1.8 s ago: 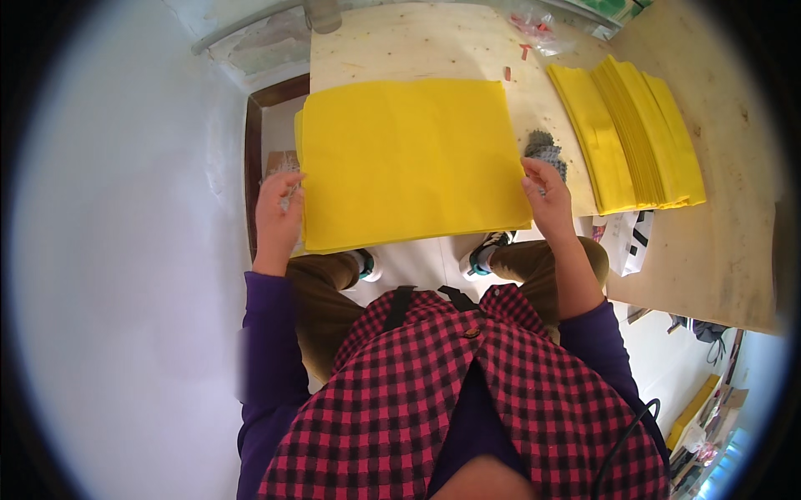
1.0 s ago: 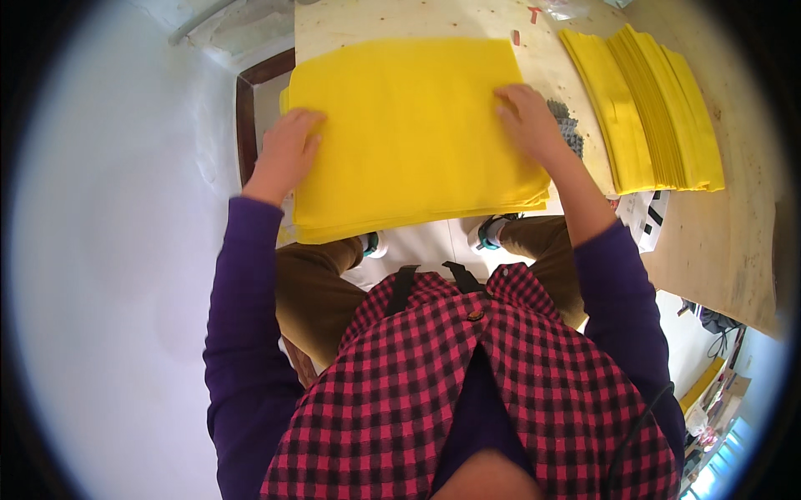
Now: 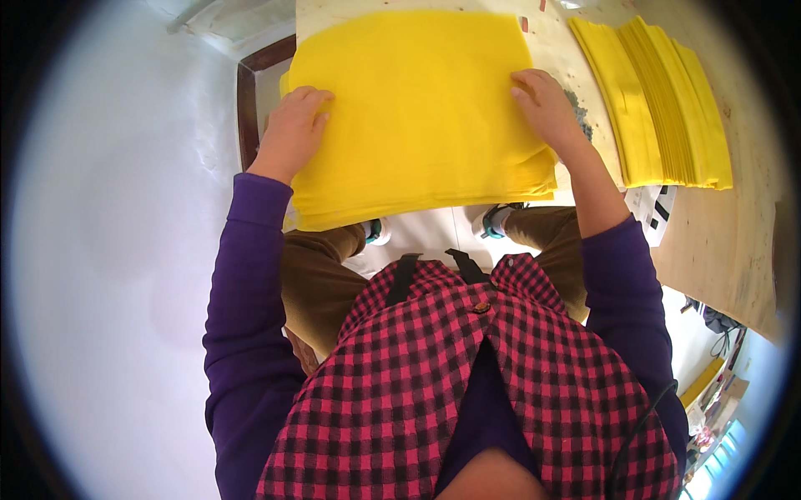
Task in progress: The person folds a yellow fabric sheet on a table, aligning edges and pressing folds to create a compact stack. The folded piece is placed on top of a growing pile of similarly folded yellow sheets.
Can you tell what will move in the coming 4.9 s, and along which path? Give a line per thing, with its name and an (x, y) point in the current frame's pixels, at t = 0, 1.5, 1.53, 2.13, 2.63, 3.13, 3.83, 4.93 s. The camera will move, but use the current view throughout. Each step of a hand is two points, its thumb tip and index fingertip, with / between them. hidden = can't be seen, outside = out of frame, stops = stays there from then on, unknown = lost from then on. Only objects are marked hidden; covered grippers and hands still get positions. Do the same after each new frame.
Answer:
stack of yellow fabric sheets: (417, 107) (426, 111) (429, 111) (450, 103) (446, 106) (441, 105) (441, 103) (433, 105)
left hand: (320, 117)/(329, 101) (325, 149)/(336, 125) (335, 147)/(347, 122) (401, 139)/(411, 114) (384, 150)/(393, 124) (491, 163)/(505, 130) (494, 161)/(502, 130) (491, 148)/(495, 132)
right hand: (515, 90)/(515, 75) (573, 157)/(565, 147) (571, 161)/(563, 152) (559, 153)/(547, 131) (558, 160)/(547, 137) (547, 182)/(552, 161) (529, 193)/(537, 167) (569, 156)/(574, 151)

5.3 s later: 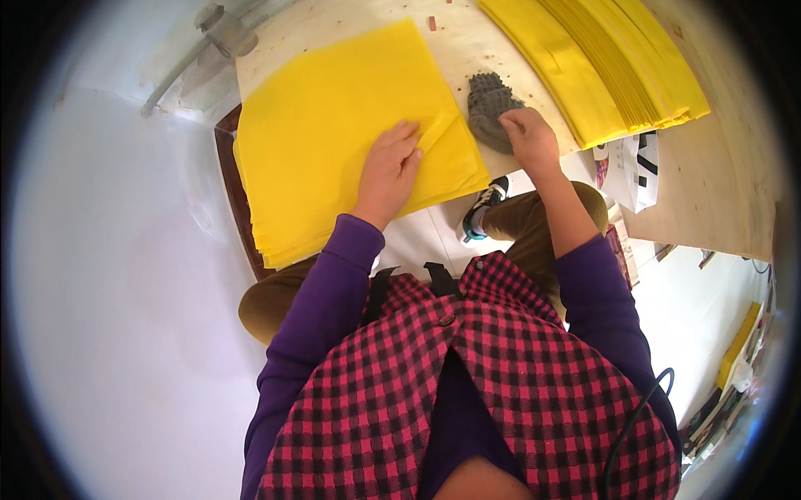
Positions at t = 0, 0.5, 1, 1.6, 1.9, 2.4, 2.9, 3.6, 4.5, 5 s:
right hand: (499, 122)/(501, 119) (468, 153)/(471, 147) (466, 136)/(471, 133) (457, 129)/(459, 125) (455, 128)/(451, 106) (435, 109)/(441, 106) (472, 158)/(471, 149) (460, 133)/(466, 130) (446, 119)/(451, 116) (473, 160)/(473, 150)

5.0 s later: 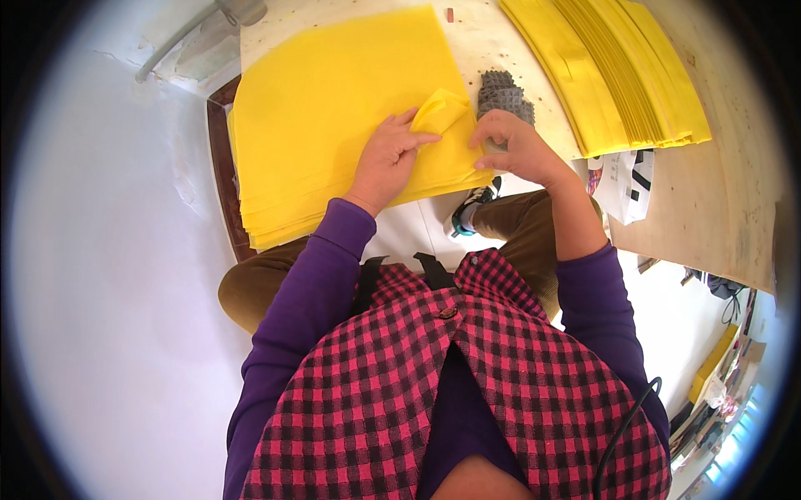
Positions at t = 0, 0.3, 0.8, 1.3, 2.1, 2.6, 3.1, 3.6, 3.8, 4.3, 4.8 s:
left hand: (414, 147)/(437, 139) (418, 147)/(438, 139) (438, 171)/(440, 144) (429, 158)/(429, 151) (403, 142)/(422, 130) (429, 158)/(428, 146) (428, 160)/(426, 148) (430, 156)/(431, 147) (430, 156)/(431, 148) (418, 148)/(427, 137) (416, 146)/(428, 136)
right hand: (478, 155)/(479, 145) (474, 154)/(480, 149) (473, 135)/(480, 131) (480, 118)/(483, 116) (478, 160)/(480, 150) (464, 134)/(463, 128) (458, 136)/(458, 135) (473, 159)/(471, 156) (491, 141)/(490, 136) (496, 116)/(504, 119) (473, 156)/(473, 148)

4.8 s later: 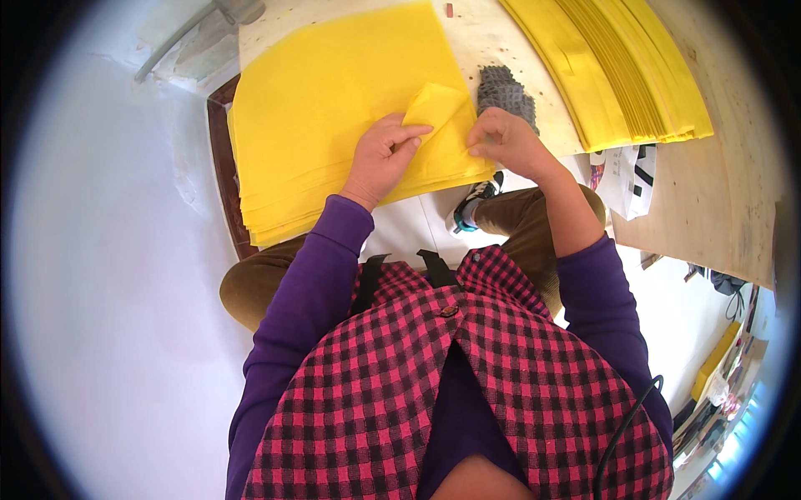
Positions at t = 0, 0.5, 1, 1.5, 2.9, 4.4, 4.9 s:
left hand: (416, 141)/(428, 131) (410, 136)/(421, 125) (385, 121)/(394, 108) (386, 121)/(395, 107) (386, 116)/(401, 105) (383, 113)/(402, 105) (400, 129)/(403, 98)
right hand: (473, 151)/(474, 142) (475, 142)/(477, 137) (473, 141)/(471, 135) (437, 124)/(435, 119) (417, 152)/(414, 143) (417, 156)/(412, 149) (415, 133)/(418, 128)

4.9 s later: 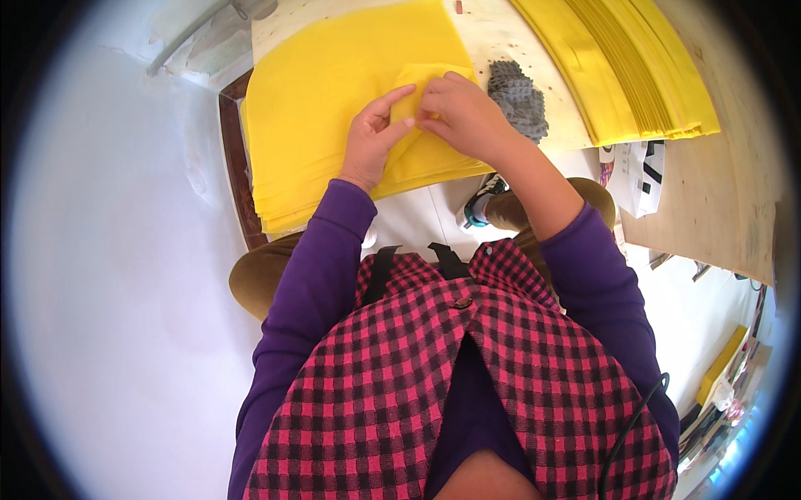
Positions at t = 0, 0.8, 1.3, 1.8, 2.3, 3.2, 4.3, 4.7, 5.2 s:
left hand: (412, 120)/(414, 90) (406, 135)/(423, 114) (423, 134)/(424, 103) (414, 127)/(417, 85) (414, 133)/(432, 123) (433, 141)/(422, 137) (427, 130)/(418, 129) stops
right hand: (427, 124)/(429, 119) (485, 136)/(484, 130) (455, 92)/(459, 86) (486, 147)/(486, 141) (484, 140)/(486, 137) (480, 112)/(482, 98) (477, 129)/(482, 126) (474, 112)/(478, 115) (484, 152)/(487, 135)

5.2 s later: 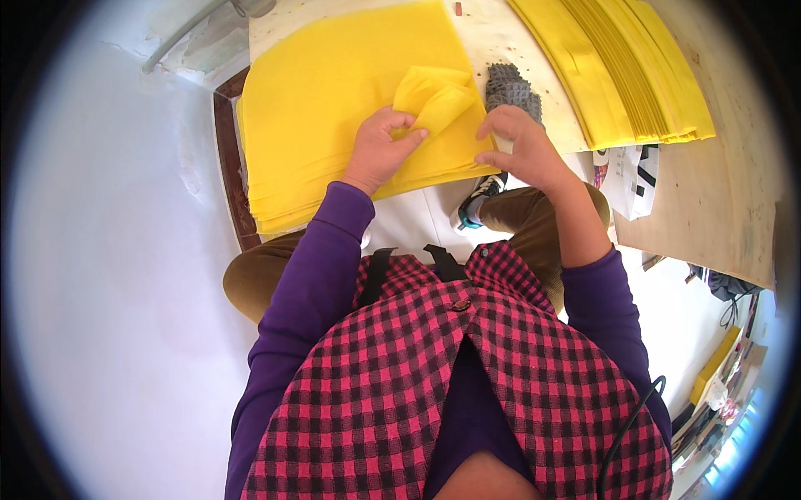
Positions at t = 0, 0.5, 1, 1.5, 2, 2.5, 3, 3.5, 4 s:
right hand: (482, 155)/(485, 138) (473, 147)/(474, 143) (463, 131)/(468, 126) (479, 144)/(480, 137) (471, 130)/(476, 126) (460, 117)/(466, 112) (461, 118)/(465, 114) (462, 125)/(467, 118) (455, 112)/(461, 107)

